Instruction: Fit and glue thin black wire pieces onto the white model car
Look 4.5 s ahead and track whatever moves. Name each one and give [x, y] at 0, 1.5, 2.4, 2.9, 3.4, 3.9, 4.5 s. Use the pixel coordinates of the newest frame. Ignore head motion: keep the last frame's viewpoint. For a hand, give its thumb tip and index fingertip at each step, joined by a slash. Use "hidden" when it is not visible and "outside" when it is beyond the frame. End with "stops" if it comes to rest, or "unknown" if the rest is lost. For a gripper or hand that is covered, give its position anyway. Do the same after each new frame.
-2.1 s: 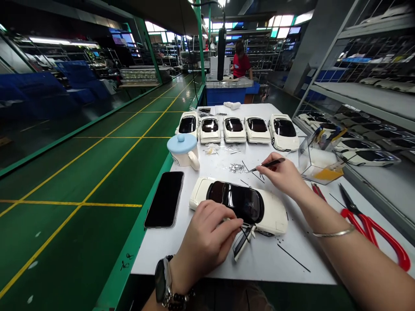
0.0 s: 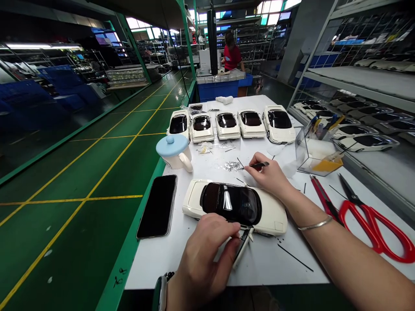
metal tweezers: [256, 166] [268, 194] [263, 197] [285, 240] [312, 295] [346, 307] [322, 290]
left hand: [231, 242]/[241, 230] [245, 234]/[243, 211] [244, 233]/[237, 209] [232, 236]/[223, 215] [225, 242]/[213, 225] [228, 244]/[216, 225] [228, 245]/[216, 226]
right hand: [247, 168]/[253, 168] [262, 191]/[270, 186] [259, 192]/[268, 187] unknown

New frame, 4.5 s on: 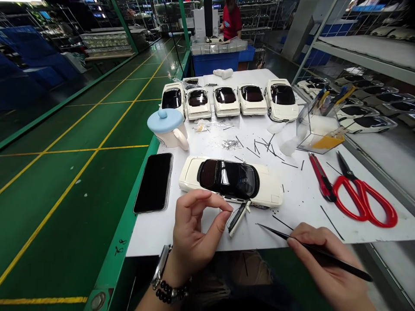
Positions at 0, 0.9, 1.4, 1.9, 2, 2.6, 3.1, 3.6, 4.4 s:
metal tweezers: [311, 251] [306, 257] [307, 256] [304, 255] [304, 256] [311, 251] [304, 250] [303, 239] [285, 251]
right hand: [293, 243]/[299, 249] [287, 253]/[291, 262] [285, 246]/[290, 254] [282, 249]/[286, 256] [283, 249]/[288, 257] [287, 242]/[290, 249] [285, 245]/[290, 252] [283, 234]/[291, 242] [276, 256]/[263, 246]

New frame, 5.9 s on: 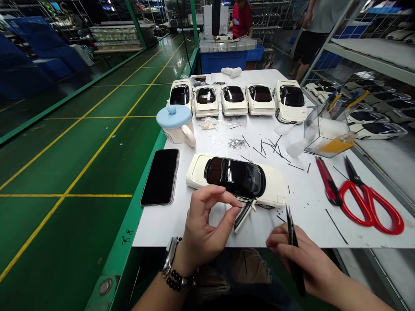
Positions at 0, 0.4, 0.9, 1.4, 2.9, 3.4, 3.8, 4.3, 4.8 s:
metal tweezers: [294, 246] [333, 228] [291, 198] [289, 197] [315, 221] [310, 230] [316, 223] [311, 225] [320, 186]
thin black wire piece: hidden hidden [246, 210] [246, 210] [240, 205] [242, 207] [238, 200] [236, 198] [239, 213]
left hand: [234, 212]/[226, 191] [238, 212]/[231, 191] [240, 217]/[233, 196] [240, 217]/[233, 196] [235, 210]/[220, 194] [235, 211]/[221, 194] [227, 202]/[226, 191] [228, 194]/[233, 191] [227, 206]/[236, 206]
right hand: [283, 255]/[275, 258] [286, 227]/[314, 228] [256, 204]/[281, 201] [254, 204]/[279, 199] [318, 226]/[298, 217] [290, 231]/[302, 229] [295, 224]/[310, 220] [294, 227]/[309, 224] [321, 200]/[309, 192]

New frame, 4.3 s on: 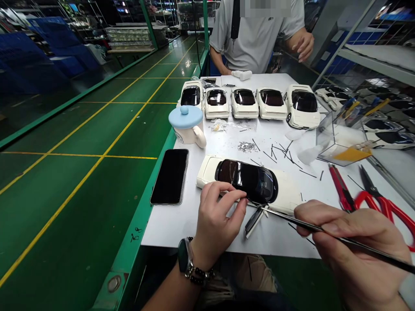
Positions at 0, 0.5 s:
metal tweezers: [334, 236] [335, 195]
thin black wire piece: [250, 202] [253, 218]
left hand: [240, 198]/[246, 195] [240, 210]/[249, 211]
right hand: [313, 236]/[333, 235] [336, 210]/[323, 200]

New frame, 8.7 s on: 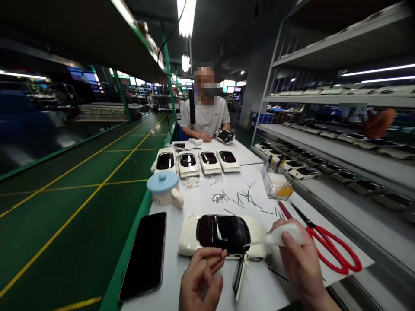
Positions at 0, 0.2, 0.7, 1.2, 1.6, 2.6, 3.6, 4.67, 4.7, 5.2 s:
metal tweezers: [279, 214] [279, 214] [279, 214] [279, 214] [279, 214] [279, 214] [279, 214] [262, 235] [259, 235] [255, 239]
white glue bottle: [285, 235] [265, 258] [246, 254] [243, 257] [241, 259] [242, 261] [265, 202] [262, 197] stops
thin black wire piece: [232, 254] [231, 260] [224, 256] [225, 256] [225, 258] [226, 259] [226, 256] stops
left hand: [219, 272]/[214, 298] [220, 274]/[215, 299] [205, 264]/[214, 296] [203, 264]/[213, 297] [205, 265]/[213, 298] [208, 264]/[213, 298] [208, 263]/[214, 298] [217, 269]/[223, 299] [217, 269]/[223, 300] [219, 269]/[229, 289]
right hand: [282, 233]/[280, 236] [262, 256]/[264, 256] [249, 255]/[248, 256] [243, 259]/[243, 258] [243, 260]/[243, 260] [244, 262]/[244, 263] [264, 201]/[273, 199] [262, 231]/[266, 236] [256, 231]/[263, 237] [248, 233]/[259, 236]

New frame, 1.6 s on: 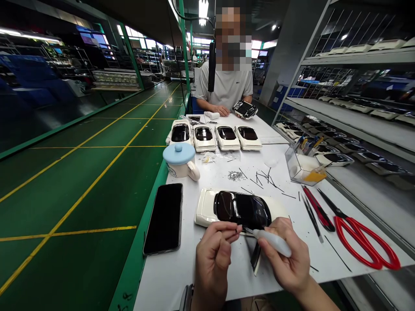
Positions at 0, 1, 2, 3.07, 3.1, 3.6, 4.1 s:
metal tweezers: [311, 217] [311, 217] [311, 217] [296, 220] [291, 218] [284, 222] [290, 224]
white glue bottle: [273, 242] [274, 245] [292, 184] [288, 178] stops
left hand: [226, 238]/[231, 267] [228, 238]/[230, 266] [230, 238]/[231, 267] [237, 244]/[241, 270] [238, 244]/[241, 270] [240, 245]/[248, 262] [236, 242]/[238, 258]
right hand: [263, 238]/[264, 238] [264, 240]/[265, 242] [286, 182]/[298, 182] [292, 214]/[294, 219] [285, 214]/[290, 219] [273, 214]/[284, 218] [278, 220]/[288, 225]

